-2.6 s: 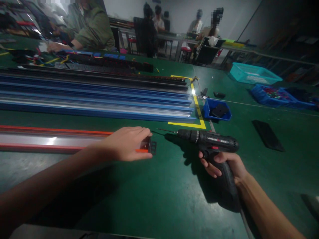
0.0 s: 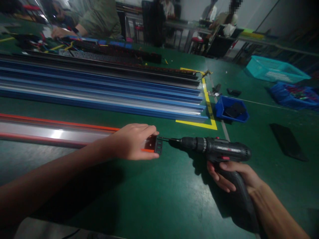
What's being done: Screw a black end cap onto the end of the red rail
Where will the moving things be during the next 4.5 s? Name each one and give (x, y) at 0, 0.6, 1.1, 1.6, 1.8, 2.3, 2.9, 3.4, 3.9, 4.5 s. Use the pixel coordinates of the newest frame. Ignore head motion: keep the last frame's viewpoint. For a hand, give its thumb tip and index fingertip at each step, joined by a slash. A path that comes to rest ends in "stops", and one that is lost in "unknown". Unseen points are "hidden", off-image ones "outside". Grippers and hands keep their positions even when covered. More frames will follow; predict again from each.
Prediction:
black cordless drill: (227, 159) (227, 158) (226, 158) (229, 155) (229, 152) (223, 153) stops
red rail with black end cap: (65, 135) (67, 134) (69, 134) (50, 134) (45, 135) (36, 135) (51, 134) (53, 133) stops
right hand: (220, 164)/(211, 171) (219, 165)/(212, 171) (220, 164)/(209, 168) (224, 159)/(213, 166) (224, 156)/(214, 165) (220, 160)/(211, 165) stops

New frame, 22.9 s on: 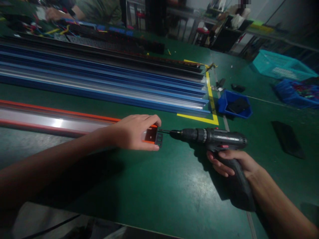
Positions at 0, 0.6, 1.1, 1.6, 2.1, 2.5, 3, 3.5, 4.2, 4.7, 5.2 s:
red rail with black end cap: (62, 123) (62, 123) (63, 124) (62, 124) (61, 124) (61, 124) (44, 127) (42, 125) (52, 122) (55, 124) (58, 125)
right hand: (220, 155)/(212, 159) (220, 155)/(212, 158) (219, 155)/(212, 159) (219, 155)/(211, 158) (220, 155)/(210, 158) (221, 155)/(210, 158) (221, 156)/(212, 157) (218, 154)/(208, 155) (218, 148)/(207, 154) (218, 150)/(208, 155) (216, 151)/(209, 156)

